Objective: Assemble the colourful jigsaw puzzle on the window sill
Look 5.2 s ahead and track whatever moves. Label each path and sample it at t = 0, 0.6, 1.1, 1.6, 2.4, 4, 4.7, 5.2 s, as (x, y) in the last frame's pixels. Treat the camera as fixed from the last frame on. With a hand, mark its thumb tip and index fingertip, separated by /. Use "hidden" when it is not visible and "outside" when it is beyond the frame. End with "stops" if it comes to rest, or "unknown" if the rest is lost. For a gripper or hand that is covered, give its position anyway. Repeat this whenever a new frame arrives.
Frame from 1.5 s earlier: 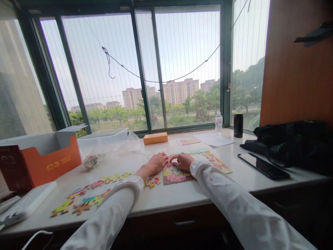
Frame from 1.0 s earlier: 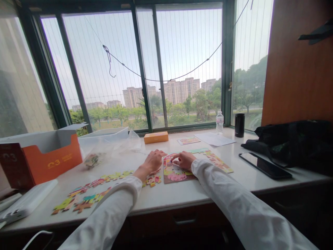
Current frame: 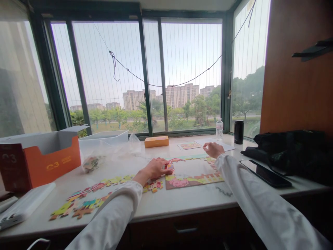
left hand: (173, 172)/(171, 165) (173, 172)/(170, 163) (172, 171)/(169, 163) (172, 171)/(169, 164) (172, 171)/(170, 161) (149, 170)/(150, 167) (151, 163)/(149, 165) (146, 154)/(144, 156)
right hand: (204, 149)/(205, 149) (212, 155)/(216, 155) (212, 159)/(215, 157) (214, 165)/(212, 157) (211, 163)/(210, 159) (206, 154)/(209, 156) stops

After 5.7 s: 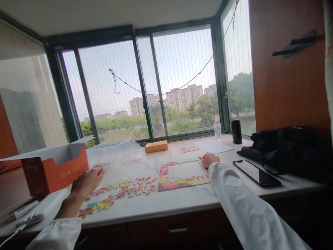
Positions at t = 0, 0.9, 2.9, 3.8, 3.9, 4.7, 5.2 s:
right hand: (199, 155)/(202, 159) (202, 154)/(205, 159) (203, 155)/(207, 162) (195, 151)/(198, 157) (194, 152)/(198, 158) (195, 155)/(200, 162) (185, 158)/(191, 163)

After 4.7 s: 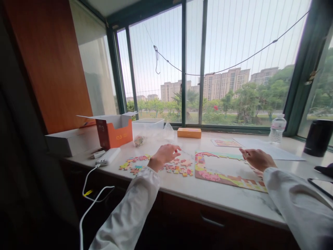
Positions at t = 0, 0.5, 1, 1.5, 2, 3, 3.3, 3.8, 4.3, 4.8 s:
rainbow-striped jigsaw piece: (133, 159) (133, 159) (131, 157) (133, 154) (177, 145) (209, 150) (205, 152) (208, 153) (208, 152) (205, 151)
left hand: (179, 154)/(180, 151) (130, 162)/(130, 158) (129, 164)/(130, 157) (130, 153)/(132, 152) (175, 142)/(177, 138) (202, 149)/(204, 145) (199, 151)/(203, 151) (207, 153)/(208, 150) (204, 152)/(204, 151) (201, 152)/(203, 151)
right hand: (240, 150)/(243, 159) (227, 150)/(232, 157) (143, 159)/(147, 161) (137, 153)/(139, 153) (177, 146)/(179, 146) (211, 149)/(211, 149) (212, 151)/(212, 152) (208, 149)/(207, 150) (206, 151)/(207, 150) (208, 153)/(206, 149)

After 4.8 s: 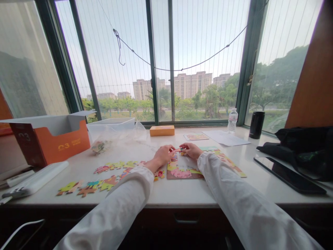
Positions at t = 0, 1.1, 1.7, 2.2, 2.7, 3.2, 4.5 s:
left hand: (174, 152)/(175, 151) (174, 154)/(175, 152) (173, 154)/(177, 155) (173, 154)/(177, 155) (172, 154)/(177, 153) (173, 152)/(177, 152) (71, 181)/(75, 173)
right hand: (181, 152)/(179, 148) (179, 152)/(178, 151) (184, 147)/(183, 146) (184, 149)/(185, 147) (186, 148)/(186, 145) (186, 148)/(185, 144) (186, 144)/(184, 143)

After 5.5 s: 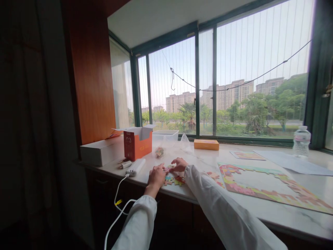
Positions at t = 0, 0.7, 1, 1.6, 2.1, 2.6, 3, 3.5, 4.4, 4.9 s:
pink patterned jigsaw piece: (169, 169) (203, 155) (247, 165) (243, 165) (241, 167) (245, 168) (245, 168) (246, 169) (240, 169) (240, 169)
left hand: (167, 171)/(166, 165) (160, 167)/(163, 164) (160, 165)/(163, 163) (223, 160)/(225, 159) (232, 169)/(242, 171) (238, 170)/(246, 170) (238, 170)/(244, 171) (240, 171)/(244, 171) (229, 164)/(231, 163) (228, 164)/(226, 163)
right hand: (170, 172)/(171, 166) (204, 154)/(204, 151) (247, 159)/(246, 158) (244, 164)/(242, 162) (244, 168)/(243, 165) (245, 168)/(244, 166) (247, 168)/(246, 167) (250, 167)/(248, 164) stops

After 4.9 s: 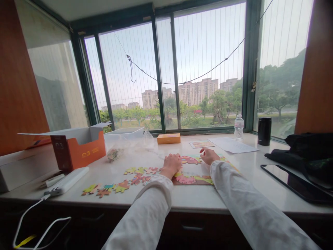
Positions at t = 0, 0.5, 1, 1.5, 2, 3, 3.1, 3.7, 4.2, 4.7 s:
yellow-green jigsaw piece: (131, 171) (131, 171) (131, 171) (131, 171) (126, 164) (201, 152) (202, 152) (202, 158) stops
left hand: (180, 159)/(180, 159) (186, 160)/(183, 160) (180, 155)/(179, 149) (126, 176)/(129, 169) (123, 168)/(126, 159) (202, 155)/(200, 147) (202, 155)/(201, 148) (195, 159)/(200, 152) (196, 159)/(202, 154) (196, 161)/(202, 162)
right hand: (202, 156)/(201, 154) (199, 160)/(197, 158) (198, 160)/(197, 158) (197, 160)/(195, 158) (188, 159)/(188, 158) (203, 151)/(205, 152) (203, 151)/(205, 152) (205, 157)/(208, 157) (208, 153)/(210, 152) (206, 155)/(207, 153)

